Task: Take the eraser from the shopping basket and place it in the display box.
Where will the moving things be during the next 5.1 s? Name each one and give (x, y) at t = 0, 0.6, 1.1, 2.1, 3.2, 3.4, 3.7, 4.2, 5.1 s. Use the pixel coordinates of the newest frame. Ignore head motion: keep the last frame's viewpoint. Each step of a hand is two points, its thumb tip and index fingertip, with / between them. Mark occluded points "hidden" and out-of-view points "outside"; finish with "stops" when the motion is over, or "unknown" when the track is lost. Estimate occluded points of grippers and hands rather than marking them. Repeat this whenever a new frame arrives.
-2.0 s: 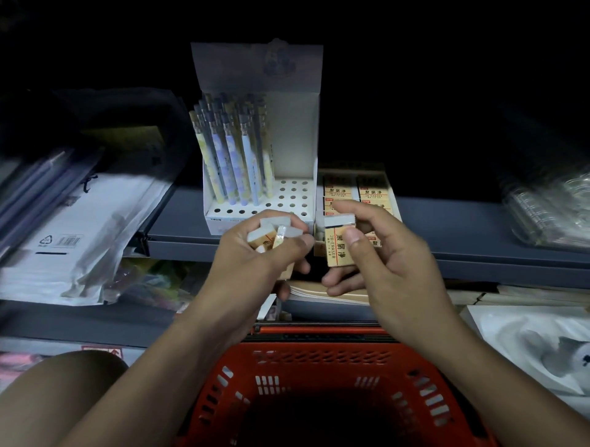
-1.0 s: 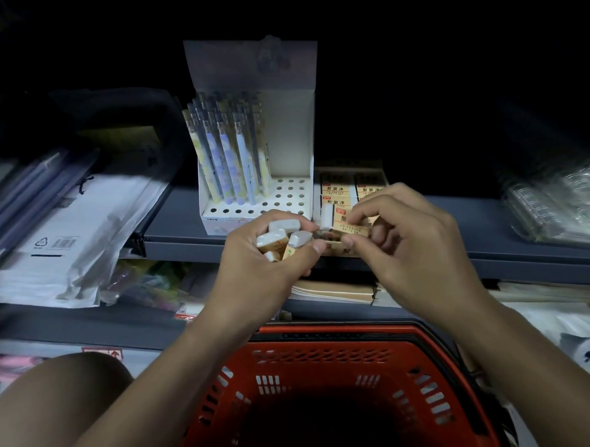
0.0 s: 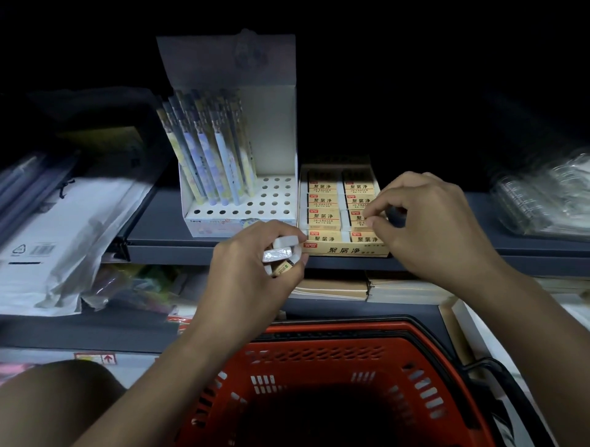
white eraser in yellow sleeve: (288, 263) (289, 262) (289, 259) (302, 269) (329, 234) (341, 218) (342, 224) (318, 233) hidden
white eraser in yellow sleeve: (286, 242) (285, 242) (283, 239) (277, 238) (268, 237) (267, 238) (271, 241) (272, 241) (288, 250)
white eraser in yellow sleeve: (277, 255) (277, 255) (272, 252) (265, 251) (259, 250) (259, 250) (263, 253) (263, 253) (277, 262)
white eraser in yellow sleeve: (268, 269) (268, 269) (267, 269) (262, 267) (255, 264) (254, 265) (258, 267) (259, 267) (270, 277)
left hand: (300, 256)/(303, 242) (303, 256)/(306, 247) (312, 253)/(305, 248) (304, 235)/(311, 248) (292, 232)/(297, 243) (290, 234)/(293, 242) (294, 237)/(296, 246) (293, 239)/(296, 246) (312, 254)/(309, 255)
right hand: (373, 218)/(366, 218) (363, 220)/(357, 221) (370, 214)/(361, 217) (307, 270)/(310, 248) (327, 247)/(330, 228) (340, 229)/(343, 215) (345, 230)/(343, 218) (333, 251)/(323, 234) (329, 246)/(320, 237)

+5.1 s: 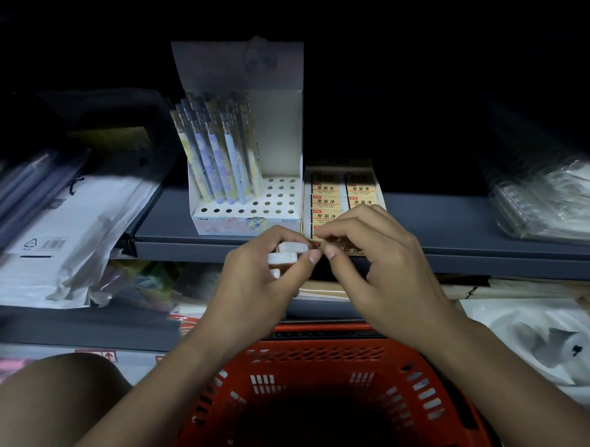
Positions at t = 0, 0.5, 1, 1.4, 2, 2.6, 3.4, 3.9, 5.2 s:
white eraser in yellow sleeve: (293, 247) (305, 250) (327, 237) (330, 242) (349, 226) (370, 229) (365, 233) hidden hidden
white eraser in yellow sleeve: (282, 259) (295, 270) (283, 263) (298, 278) (296, 276) (293, 271) (291, 269) (297, 274) (321, 250)
white eraser in yellow sleeve: (276, 273) (286, 284) (275, 276) (288, 289) (286, 286) (283, 281) (281, 281) (286, 286) (283, 282)
left hand: (316, 251)/(313, 253) (320, 268)/(319, 245) (308, 259)/(312, 246) (327, 276)/(325, 274) (320, 271)/(322, 263) (313, 263)/(320, 242) (304, 267)/(311, 267) (309, 280)/(316, 269) (319, 265)/(322, 224)
right hand: (332, 244)/(324, 235) (321, 252)/(312, 245) (350, 219)/(343, 212) (316, 258)/(320, 213) (340, 240)/(338, 208) (370, 234)/(368, 218) (363, 246)/(363, 242) (311, 281)/(311, 268) (332, 261)/(335, 255)

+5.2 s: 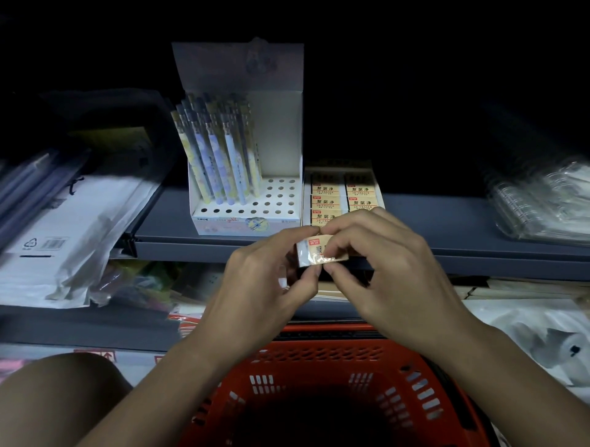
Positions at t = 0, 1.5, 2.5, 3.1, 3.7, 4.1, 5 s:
white eraser in yellow sleeve: (321, 250) (324, 183) stops
white eraser in yellow sleeve: (283, 282) hidden (280, 233) (306, 242) (321, 228) (333, 230) (358, 181)
left hand: (318, 265)/(321, 224) (311, 238)/(318, 230) (293, 250)/(292, 218) (318, 254)/(321, 214) (315, 245)/(308, 213) (327, 246)/(317, 197) (318, 242)/(326, 228)
right hand: (331, 261)/(334, 255) (338, 176)/(336, 169) (340, 193)/(335, 179) (317, 256)/(320, 224) (336, 244)/(337, 209) (343, 244)/(343, 232) (368, 174)/(361, 168)

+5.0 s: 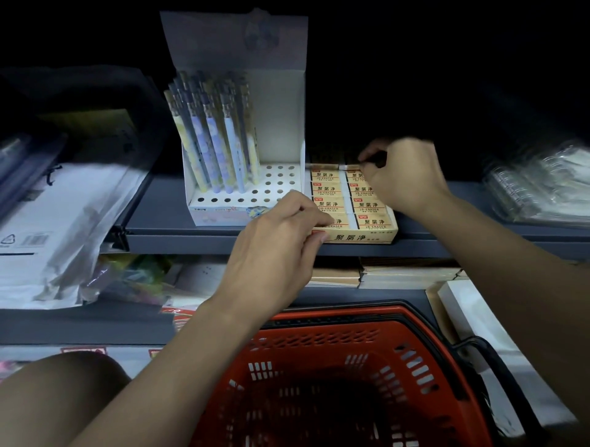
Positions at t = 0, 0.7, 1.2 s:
right hand: (368, 160)/(361, 154) (359, 157)/(358, 153) (348, 157)/(340, 150)

